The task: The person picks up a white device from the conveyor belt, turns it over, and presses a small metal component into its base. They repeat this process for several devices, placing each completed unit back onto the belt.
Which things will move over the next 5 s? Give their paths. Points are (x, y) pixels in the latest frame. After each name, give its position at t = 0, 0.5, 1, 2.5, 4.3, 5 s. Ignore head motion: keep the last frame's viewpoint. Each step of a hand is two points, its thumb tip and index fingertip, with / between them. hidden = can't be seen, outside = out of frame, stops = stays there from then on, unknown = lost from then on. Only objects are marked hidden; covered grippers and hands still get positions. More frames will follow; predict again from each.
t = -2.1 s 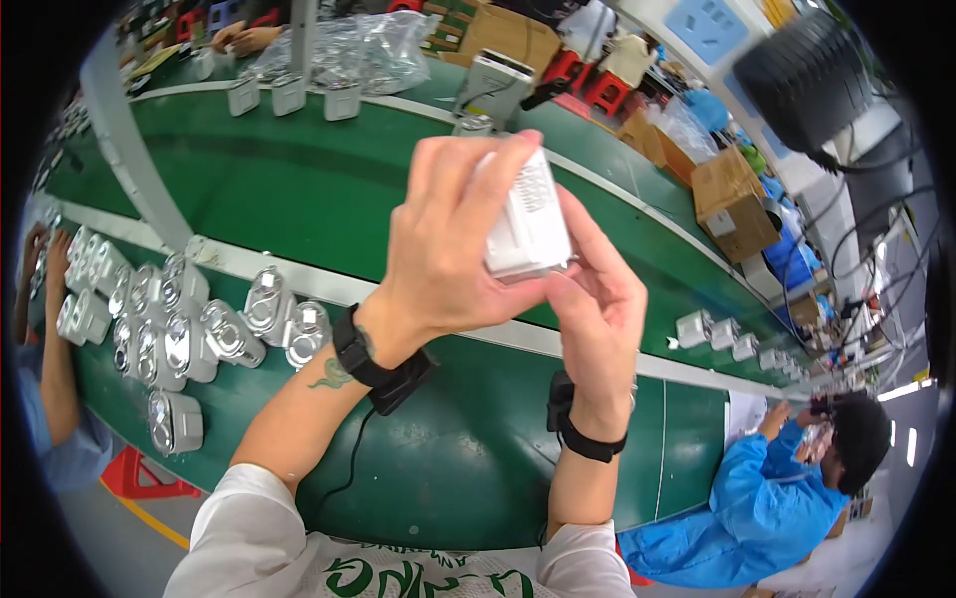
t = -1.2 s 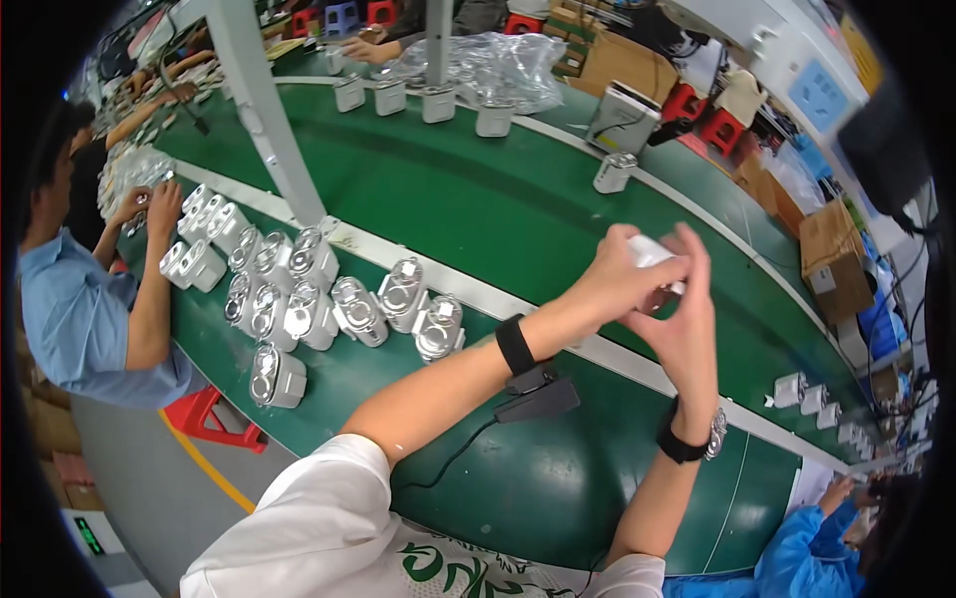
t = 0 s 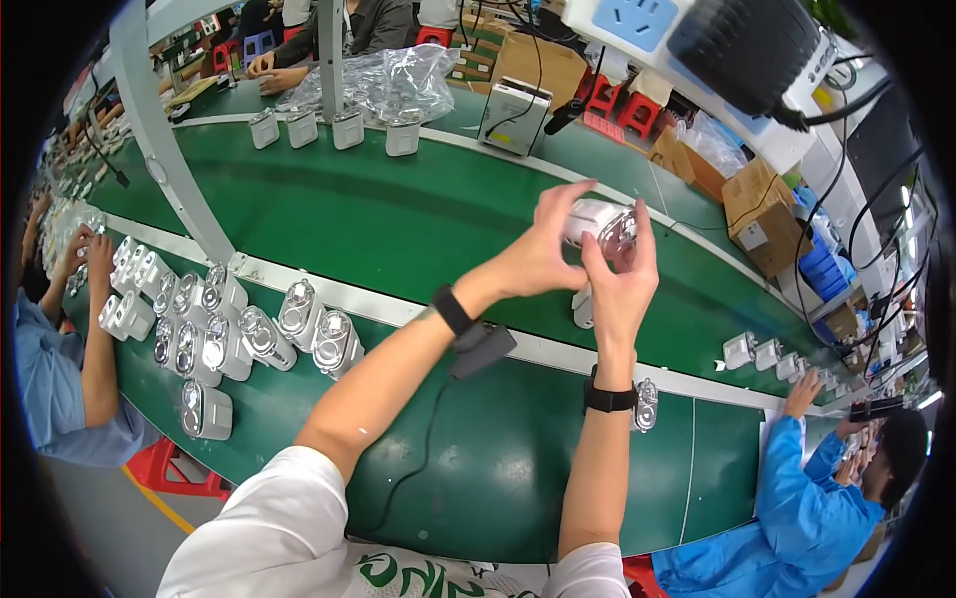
white device with chrome end: (600, 227) (527, 211) (540, 202) (549, 215) hidden (585, 309)
white device with chrome end: (402, 136) (402, 136) (402, 136) (402, 136) (523, 160) (603, 234)
left hand: (591, 260)/(590, 187) (558, 200)/(533, 182) (567, 235)/(543, 148) (575, 241)/(556, 151) (534, 172)/(522, 152) (587, 238)/(592, 204)
right hand: (583, 235)/(632, 206) (527, 247)/(561, 229) (566, 242)/(576, 195) (569, 257)/(589, 199) (581, 241)/(627, 216) (577, 253)/(629, 201)

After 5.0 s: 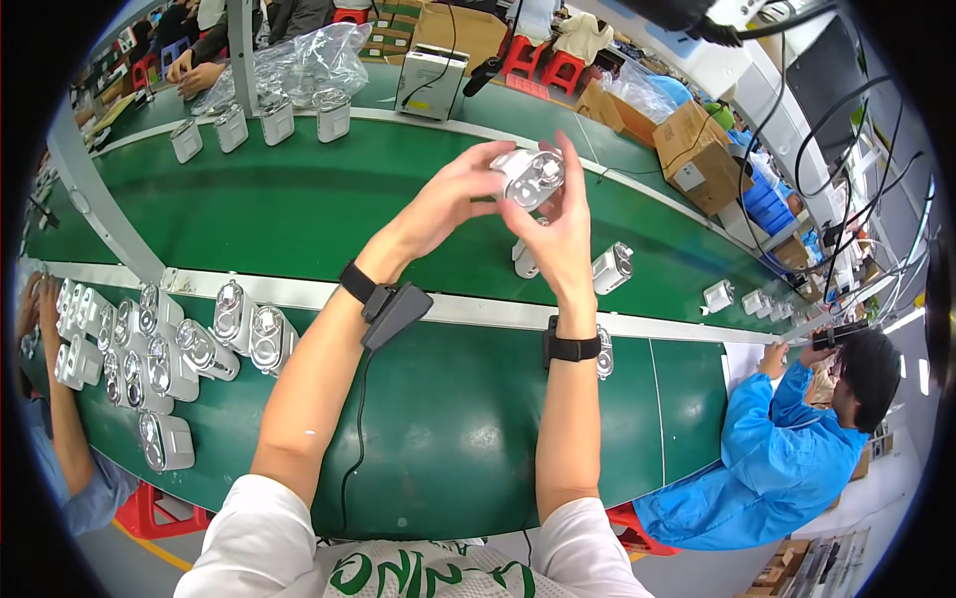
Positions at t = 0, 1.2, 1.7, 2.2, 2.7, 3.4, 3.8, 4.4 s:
white device with chrome end: (529, 176) (452, 145) (451, 147) (453, 143) (447, 144) (495, 223) (514, 243) (514, 243)
white device with chrome end: (333, 117) (333, 117) (333, 117) (333, 117) (333, 117) (393, 115) (437, 108) (531, 161)
left hand: (508, 180)/(513, 147) (490, 180)/(455, 101) (489, 185)/(465, 94) (490, 172)/(471, 99) (486, 167)/(463, 98) (402, 121)/(370, 101) (444, 116)/(433, 96) (529, 184)/(515, 120)
right hand: (500, 199)/(554, 137) (484, 190)/(495, 146) (485, 183)/(506, 135) (509, 175)/(527, 152) (504, 176)/(526, 150) (491, 239)/(516, 193) (511, 183)/(560, 147) (515, 184)/(567, 139)

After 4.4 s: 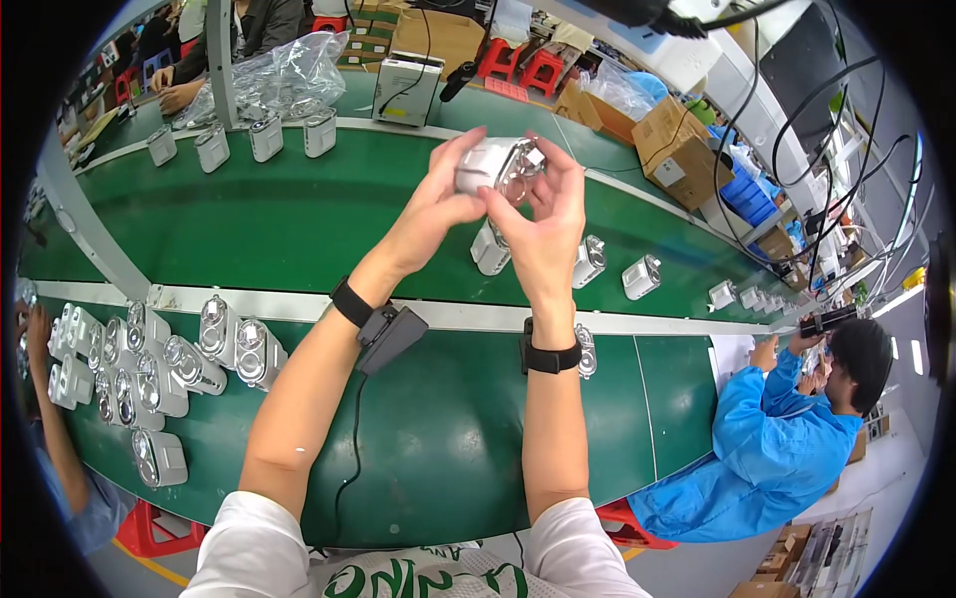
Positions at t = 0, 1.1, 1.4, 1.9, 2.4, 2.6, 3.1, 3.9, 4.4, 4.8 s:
white device with chrome end: (497, 169) (393, 143) (391, 161) (381, 162) (419, 188) (437, 224) (458, 230) (449, 249) stops
white device with chrome end: (320, 133) (320, 133) (320, 133) (320, 133) (320, 133) (320, 133) (375, 127) (492, 166) (445, 151) (438, 139)
left hand: (495, 193)/(481, 128) (469, 174)/(405, 79) (463, 196)/(424, 94) (453, 198)/(418, 95) (448, 153)/(451, 173) (425, 160)/(400, 162) (384, 135)/(361, 118) (474, 161)/(481, 131) (453, 137)/(448, 125) (480, 177)/(430, 88)
right hand: (483, 193)/(534, 145) (454, 198)/(480, 140) (460, 201)/(476, 138) (445, 205)/(471, 138) (412, 208)/(453, 139) (432, 234)/(462, 183) (454, 248)/(476, 199) (482, 189)/(523, 145) (428, 215)/(438, 184) (473, 183)/(490, 131)

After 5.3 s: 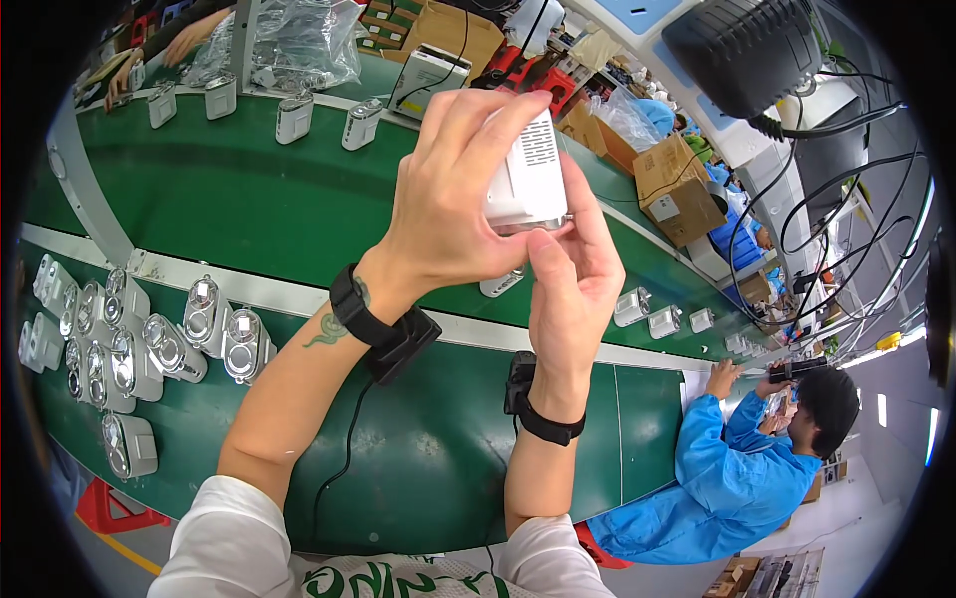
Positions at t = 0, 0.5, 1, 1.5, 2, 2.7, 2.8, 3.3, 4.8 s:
white device with chrome end: (527, 172) (473, 155) (487, 231) (462, 238) (485, 270) stops
white device with chrome end: (361, 124) (361, 124) (361, 124) (406, 120) (607, 189) (572, 174) (550, 172) (512, 150) (557, 153)
left hand: (537, 214)/(550, 104) (519, 209)/(540, 104) (500, 184)/(473, 182) (412, 127)/(393, 111) (542, 185)/(561, 137) (575, 167)/(525, 130) (567, 164)/(519, 131) (547, 193)/(515, 81) (580, 210)/(544, 93)
right hand: (534, 229)/(567, 160) (523, 227)/(559, 161) (457, 234)/(525, 169) (443, 264)/(478, 204) (539, 199)/(604, 177) (510, 209)/(604, 158) (497, 214)/(594, 160) (545, 221)/(573, 153) (545, 226)/(611, 162)

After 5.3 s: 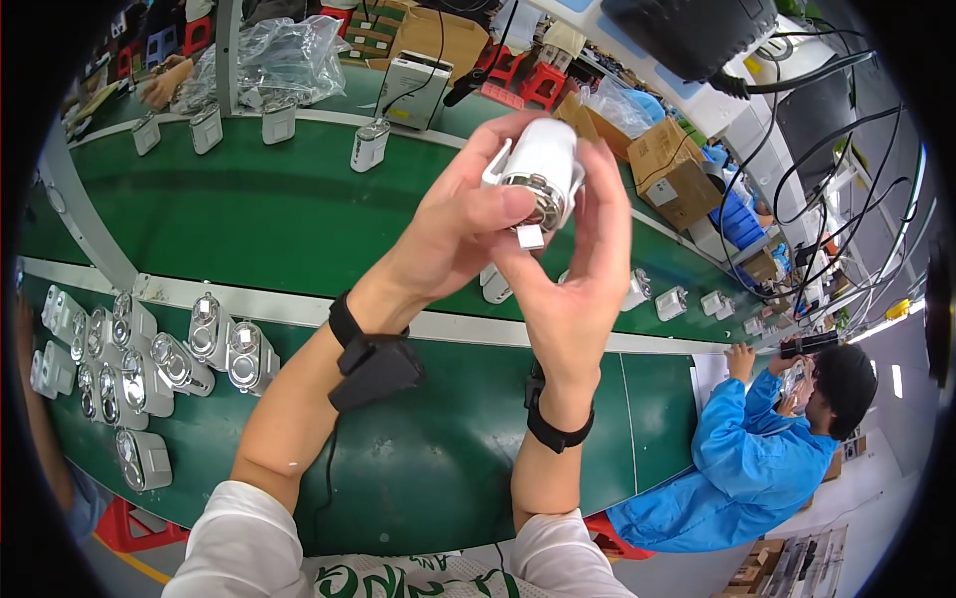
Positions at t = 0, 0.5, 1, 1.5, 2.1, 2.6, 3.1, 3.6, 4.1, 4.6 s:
white device with chrome end: (538, 176) (553, 220) (578, 202) (603, 223) (614, 256) (615, 252) (665, 264) (672, 283) (642, 255) (584, 256)
left hand: (525, 190)/(544, 126) (544, 297)/(581, 131) (567, 308)/(600, 102) (591, 314)/(641, 107) (584, 343)/(657, 143) (583, 352)/(658, 143) (666, 379)/(738, 160) (675, 377)/(757, 213) (638, 323)/(703, 204) (623, 277)/(584, 197)
right hand: (493, 232)/(582, 148) (553, 285)/(594, 177) (549, 301)/(655, 143) (627, 322)/(688, 146) (600, 345)/(672, 169) (613, 375)/(666, 191) (694, 382)/(710, 247) (730, 390)/(718, 264) (672, 329)/(662, 241) (564, 295)/(651, 237)

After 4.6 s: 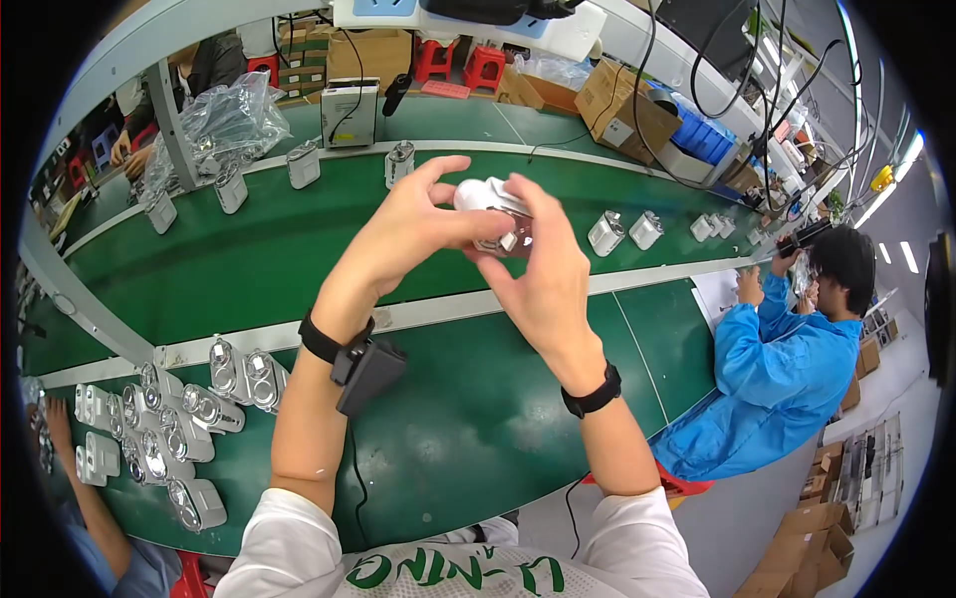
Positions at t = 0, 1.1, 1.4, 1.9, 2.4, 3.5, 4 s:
white device with chrome end: (494, 214) (443, 229) stops
white device with chrome end: (399, 164) (446, 144) (415, 142) (353, 136) (373, 141) (357, 155) (382, 182)
left hand: (503, 217)/(475, 166) (448, 169)/(437, 123) (396, 138)/(408, 115) (394, 137)/(361, 108) (416, 168)/(372, 92) (396, 176)/(352, 103) (397, 158)/(391, 156)
right hand: (476, 249)/(518, 177) (440, 147)/(476, 121) (406, 164)/(436, 126) (390, 176)/(399, 149) (405, 177)/(418, 125) (387, 185)/(408, 126) (371, 206)/(418, 131)

